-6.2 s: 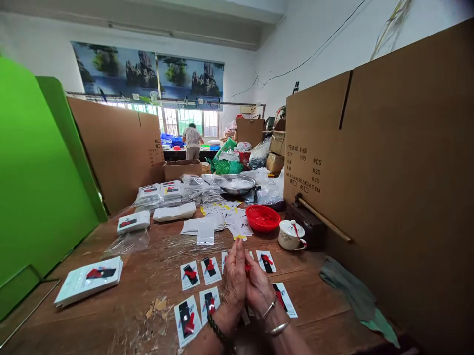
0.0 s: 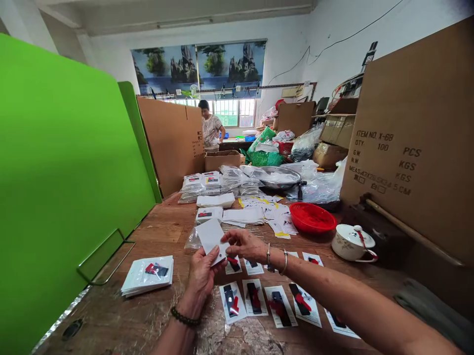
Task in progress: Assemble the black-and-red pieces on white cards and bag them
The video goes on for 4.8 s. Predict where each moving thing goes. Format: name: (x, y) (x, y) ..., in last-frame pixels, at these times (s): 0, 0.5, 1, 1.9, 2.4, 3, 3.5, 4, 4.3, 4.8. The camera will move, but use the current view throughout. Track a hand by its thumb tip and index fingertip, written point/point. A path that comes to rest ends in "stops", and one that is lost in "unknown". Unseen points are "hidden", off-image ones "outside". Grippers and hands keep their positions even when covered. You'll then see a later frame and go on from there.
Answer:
white clear-front packaging bag: (212, 240) (208, 232) (207, 233) (209, 237) (209, 237) (209, 237) (209, 240) (207, 243) (207, 245) (230, 273)
woven basket of plastic bags: hidden hidden hidden (219, 142) (219, 142) (223, 161) (182, 199) (168, 215) (172, 212) (172, 212)
left hand: (223, 246)/(218, 244) (215, 241)/(214, 237) (214, 242)/(211, 239) (215, 248)/(215, 247) unknown
right hand: (226, 253)/(222, 244) (240, 177)/(237, 162) (230, 178)/(228, 166) (230, 166)/(234, 149) unknown

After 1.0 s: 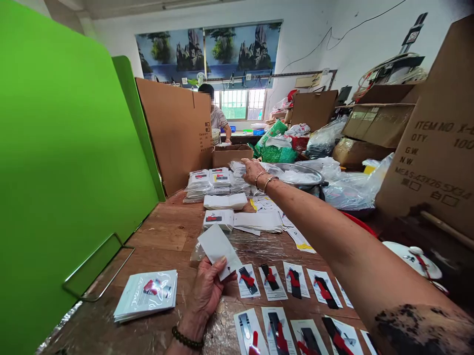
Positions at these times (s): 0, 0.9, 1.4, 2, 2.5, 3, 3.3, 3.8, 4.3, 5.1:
white clear-front packaging bag: (219, 250) (221, 253) (222, 255) (222, 257) (225, 268) (224, 274) (223, 278) (269, 345) (256, 351) outside
woven basket of plastic bags: hidden (231, 134) (231, 134) (235, 156) (188, 201) (171, 219) (176, 217) stops
left hand: (227, 259)/(223, 252) (228, 265)/(227, 261) unknown
right hand: (244, 177)/(241, 162) (243, 162)/(249, 142) unknown

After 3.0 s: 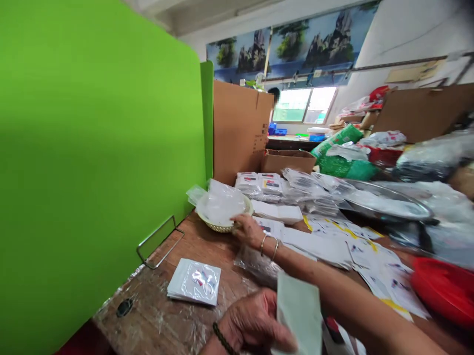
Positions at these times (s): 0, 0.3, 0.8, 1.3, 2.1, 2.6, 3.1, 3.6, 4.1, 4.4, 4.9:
white clear-front packaging bag: (291, 289) (288, 289) outside outside outside outside outside outside outside outside outside
right hand: (238, 227)/(233, 222) (302, 304)/(298, 288) outside outside outside outside outside/(316, 347) (314, 345)/(310, 340) (313, 350)/(308, 341) (314, 348)/(311, 347) (310, 348)/(300, 330)

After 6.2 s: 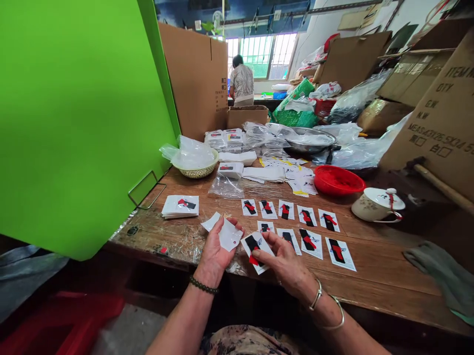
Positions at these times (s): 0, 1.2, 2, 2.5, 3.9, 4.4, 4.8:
white clear-front packaging bag: (223, 231) (231, 226) (234, 229) (230, 229) (247, 246) (236, 253) (221, 268)
white card with black-and-red pieces: (257, 251) (251, 244) (250, 241) (240, 239) (241, 250) (233, 260) (223, 270)
left hand: (224, 218)/(230, 219) (234, 216)/(238, 213) (242, 223)/(243, 220) (232, 219)/(239, 219) (240, 239)/(236, 241) (237, 235)/(232, 242) (223, 238)/(218, 248)
right hand: (251, 250)/(252, 241) (249, 244)/(254, 234) (246, 242)/(256, 230) (243, 237)/(252, 235) (253, 242)/(257, 241) (240, 229)/(251, 242) (226, 243)/(237, 250)

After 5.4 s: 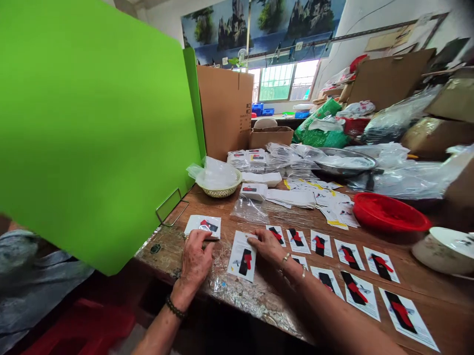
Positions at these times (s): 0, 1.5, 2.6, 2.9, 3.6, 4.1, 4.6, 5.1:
white clear-front packaging bag: (243, 255) (240, 240) stops
white card with black-and-red pieces: (244, 261) (242, 244) stops
white clear-front packaging bag: hidden (280, 182) (265, 267) (273, 271) (275, 255) (273, 251) (258, 270) (262, 257)
left hand: (211, 242)/(215, 235) (258, 246)/(256, 243) (270, 255)/(264, 249) (275, 260)/(276, 255) (273, 278)/(270, 275) (263, 270)/(261, 273) (267, 266)/(266, 259) (271, 241)/(266, 245)
right hand: (249, 240)/(250, 244) (290, 186)/(287, 189) (305, 203)/(299, 200) (288, 234)/(282, 231) (265, 280)/(275, 289) (278, 272)/(273, 281) (274, 269)/(264, 271) (289, 236)/(283, 234)

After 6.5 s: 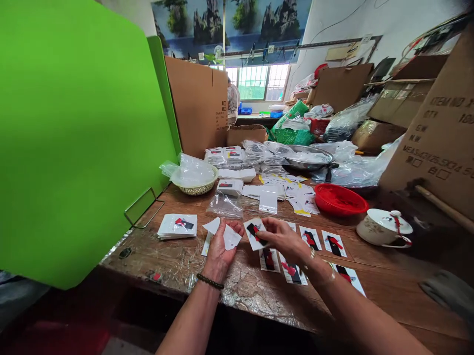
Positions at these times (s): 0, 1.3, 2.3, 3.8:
white clear-front packaging bag: (224, 232) (236, 242) (254, 253) (215, 241)
white card with black-and-red pieces: (256, 234) (246, 255) (248, 252) (214, 245)
left hand: (225, 219)/(229, 222) (238, 226)/(242, 229) (236, 236)/(241, 231) (214, 222)/(212, 230)
right hand: (252, 231)/(251, 228) (252, 257)/(256, 241) (257, 254)/(257, 257) (257, 215)/(254, 212)

